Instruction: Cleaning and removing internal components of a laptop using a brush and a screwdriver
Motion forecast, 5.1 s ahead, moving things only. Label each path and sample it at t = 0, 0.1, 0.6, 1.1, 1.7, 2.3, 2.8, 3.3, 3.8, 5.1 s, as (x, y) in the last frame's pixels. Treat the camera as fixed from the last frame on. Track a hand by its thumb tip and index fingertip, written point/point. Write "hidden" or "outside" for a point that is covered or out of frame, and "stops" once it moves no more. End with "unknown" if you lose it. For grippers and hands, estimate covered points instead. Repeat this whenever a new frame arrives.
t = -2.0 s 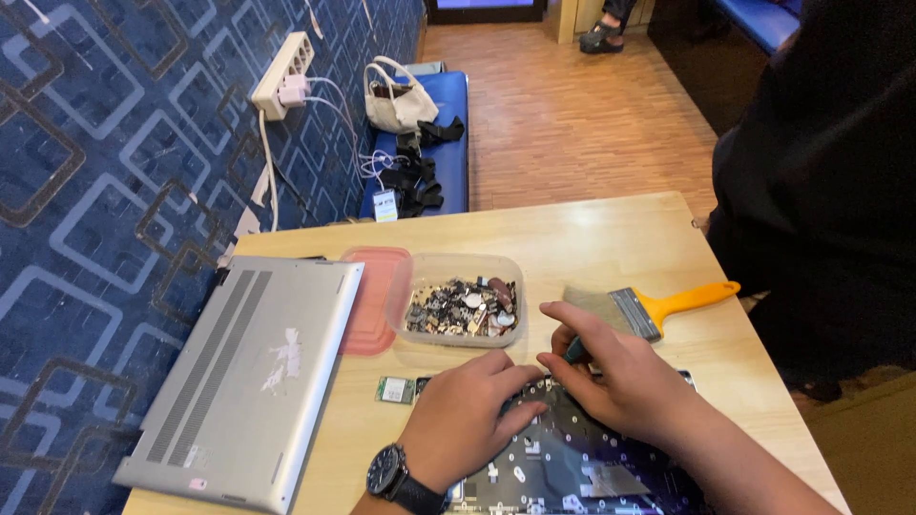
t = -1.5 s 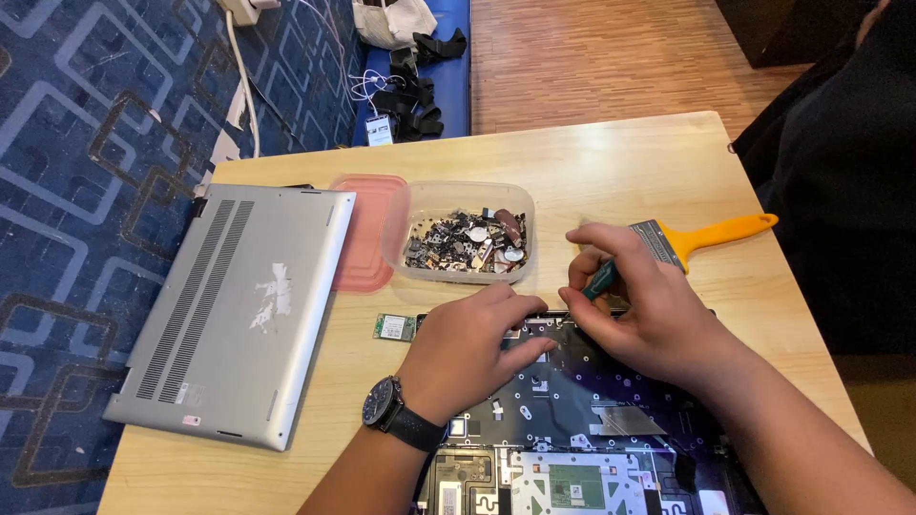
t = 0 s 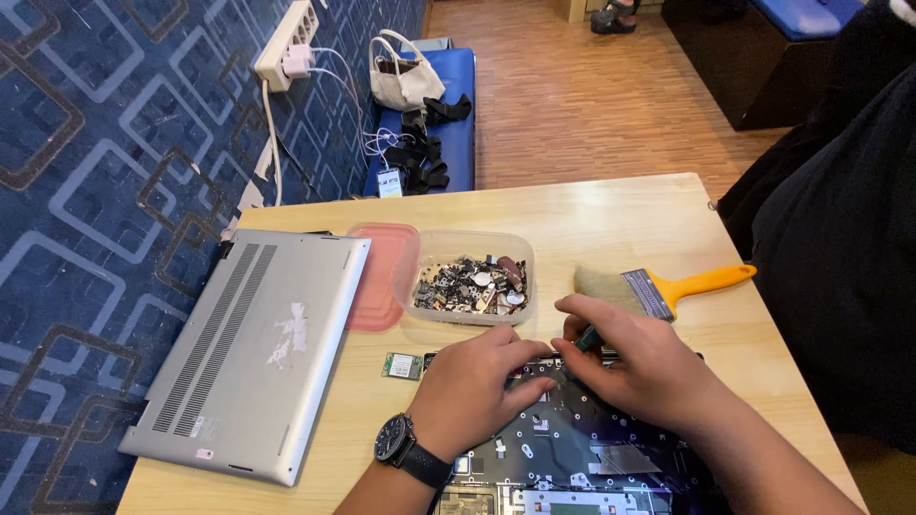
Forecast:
green screwdriver with red cap: (585, 339) (586, 340) (585, 344) (582, 340) (581, 345) (589, 341) (596, 338) (597, 335) (610, 329) (645, 320)
left hand: (550, 384)/(546, 354) (551, 383)/(548, 353) (550, 384)/(548, 353) (547, 384)/(546, 353) (544, 384)/(543, 355) (546, 386)/(544, 353) (540, 389)/(540, 356) (530, 402)/(521, 370) (523, 391)/(520, 360) (408, 332)/(409, 325)
right hand: (565, 349)/(560, 303) (564, 351)/(558, 306) (563, 354)/(559, 307) (562, 352)/(560, 306) (559, 356)/(563, 312) (561, 353)/(567, 323) (571, 341)/(574, 306) (571, 333)/(580, 304) (584, 321)/(596, 294) (606, 314)/(617, 296)

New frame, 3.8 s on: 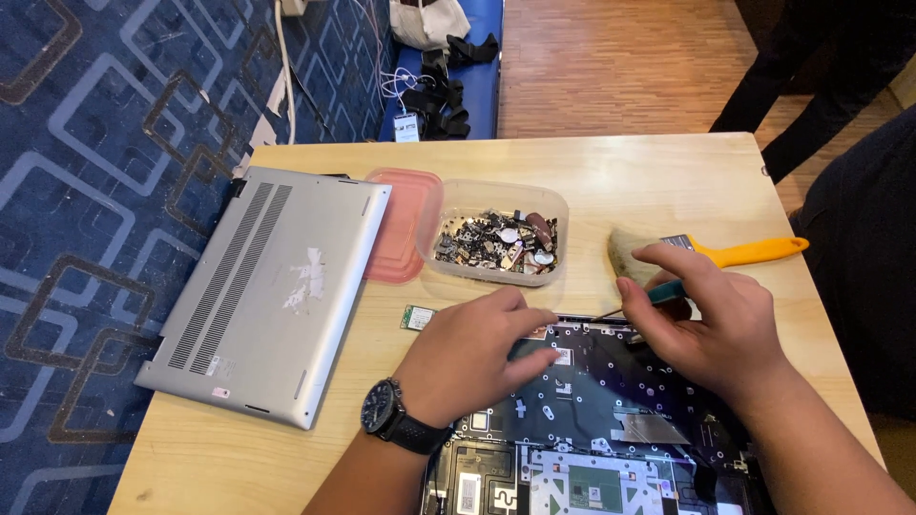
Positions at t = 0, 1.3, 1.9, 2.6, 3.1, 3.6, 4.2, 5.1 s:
green screwdriver with red cap: (657, 295) (693, 284) (510, 344) (500, 347) (498, 352) hidden hidden (518, 413)
left hand: (552, 352)/(550, 320) (436, 284)/(436, 277) (450, 346)/(427, 359) (452, 347)/(427, 356) (440, 346)/(420, 357) (440, 345)/(420, 358) (437, 343)/(425, 350) (437, 343)/(426, 353)
right hand: (624, 284)/(643, 256) (646, 279)/(659, 260) (492, 358)/(480, 351) (483, 350)/(470, 338) (478, 353)/(467, 343) (476, 359)/(468, 343) (466, 366)/(478, 353) (460, 363)/(456, 353)

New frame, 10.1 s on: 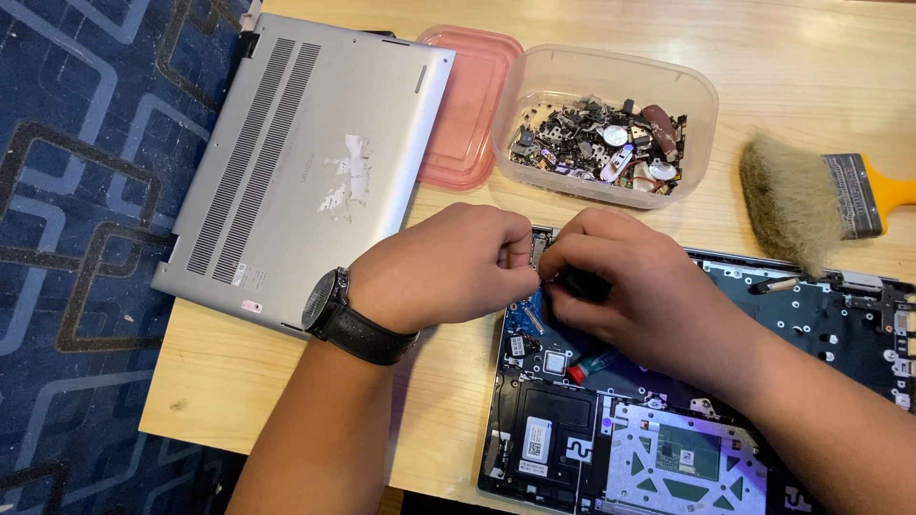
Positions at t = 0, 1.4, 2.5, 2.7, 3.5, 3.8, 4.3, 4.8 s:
right hand: (552, 294)/(546, 285) (561, 277)/(539, 279) (558, 288)/(546, 276) (557, 288)/(545, 275) (561, 295)/(540, 280) stops

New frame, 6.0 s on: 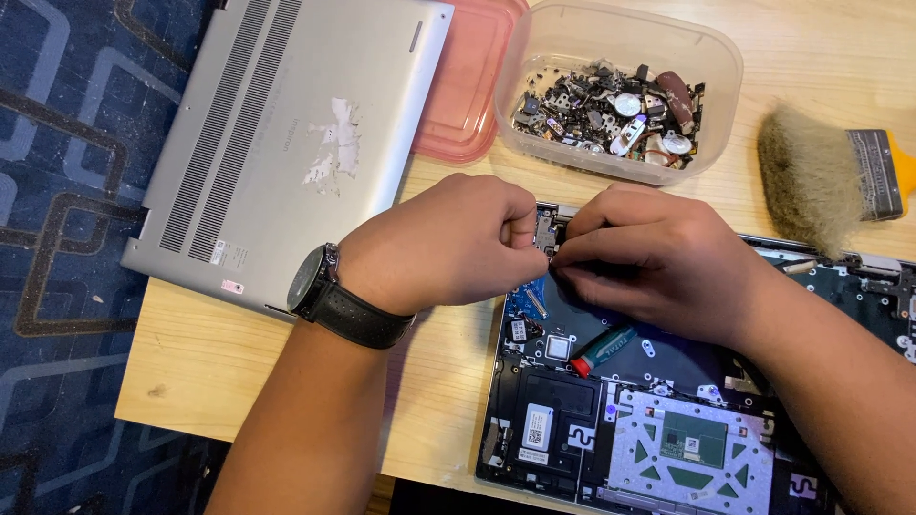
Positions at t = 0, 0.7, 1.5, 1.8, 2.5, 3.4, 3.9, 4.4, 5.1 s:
right hand: (565, 276)/(556, 263) (567, 279)/(546, 262) (565, 270)/(551, 252) (575, 243)/(564, 226) (578, 262)/(564, 253) (574, 278)/(552, 266) stops

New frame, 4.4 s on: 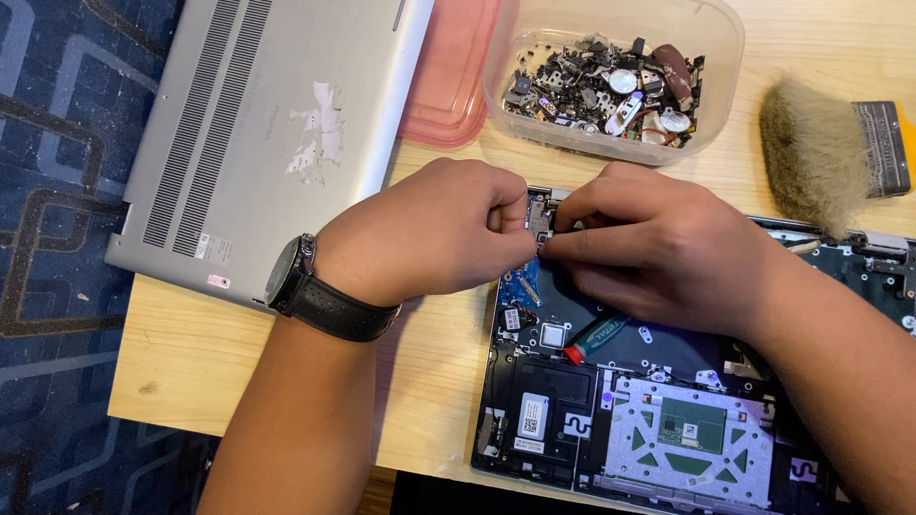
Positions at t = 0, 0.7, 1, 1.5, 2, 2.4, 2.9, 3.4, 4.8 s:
left hand: (514, 241)/(495, 251) (516, 242)/(494, 252) (515, 244)/(493, 249) (516, 244)/(495, 250) (518, 244)/(493, 247) (519, 242)/(523, 244) (535, 236)/(521, 244) (530, 230)/(513, 249) (520, 251)/(500, 248)
right hand: (565, 267)/(537, 252) (562, 270)/(536, 254) (565, 266)/(543, 250) (545, 268)/(536, 249) (545, 265)/(538, 251) (571, 222)/(565, 229) (575, 214)/(567, 207) (555, 252)/(570, 244) (557, 258)/(552, 251)

